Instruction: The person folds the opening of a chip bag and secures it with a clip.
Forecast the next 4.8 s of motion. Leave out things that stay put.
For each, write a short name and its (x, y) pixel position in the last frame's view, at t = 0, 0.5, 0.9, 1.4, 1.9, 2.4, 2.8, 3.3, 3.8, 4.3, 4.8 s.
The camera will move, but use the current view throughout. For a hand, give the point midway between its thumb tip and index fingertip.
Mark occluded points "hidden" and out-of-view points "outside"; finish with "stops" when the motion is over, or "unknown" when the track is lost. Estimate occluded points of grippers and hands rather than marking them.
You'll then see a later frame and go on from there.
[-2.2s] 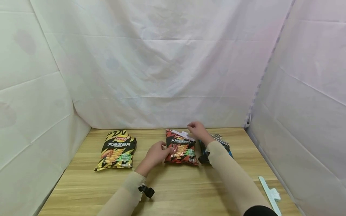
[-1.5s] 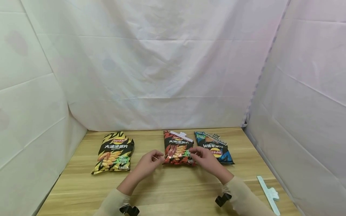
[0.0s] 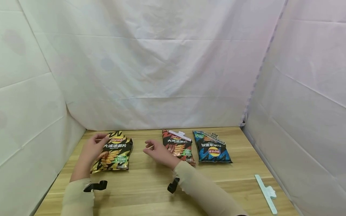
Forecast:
yellow and black chip bag: (114, 152) (114, 152) (114, 152) (113, 152) (113, 152) (114, 150) (116, 147) (122, 145) (133, 145) (155, 150) (170, 153)
left hand: (106, 136) (94, 137) (96, 138) (98, 140) (101, 140) (103, 138) (107, 136) (112, 135) (122, 135) (144, 142) (161, 145)
right hand: (143, 146) (137, 143) (132, 142) (129, 143) (127, 145) (125, 143) (131, 143) (135, 140) (147, 140) (170, 144) (186, 149)

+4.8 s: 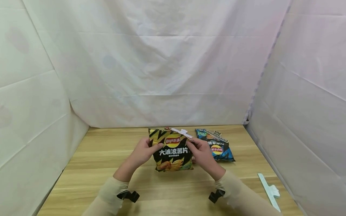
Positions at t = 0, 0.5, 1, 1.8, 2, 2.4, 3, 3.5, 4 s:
yellow and black chip bag: (172, 151) (178, 153) (179, 155) (177, 162) stops
left hand: (163, 143) (170, 145) (171, 147) (170, 156) (170, 155) (169, 150) (174, 148) (180, 151) (184, 154)
right hand: (188, 147) (194, 148) (195, 151) (193, 160) stops

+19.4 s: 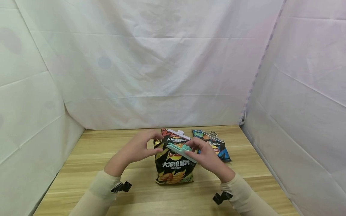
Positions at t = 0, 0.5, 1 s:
left hand: (164, 147) (162, 157) unknown

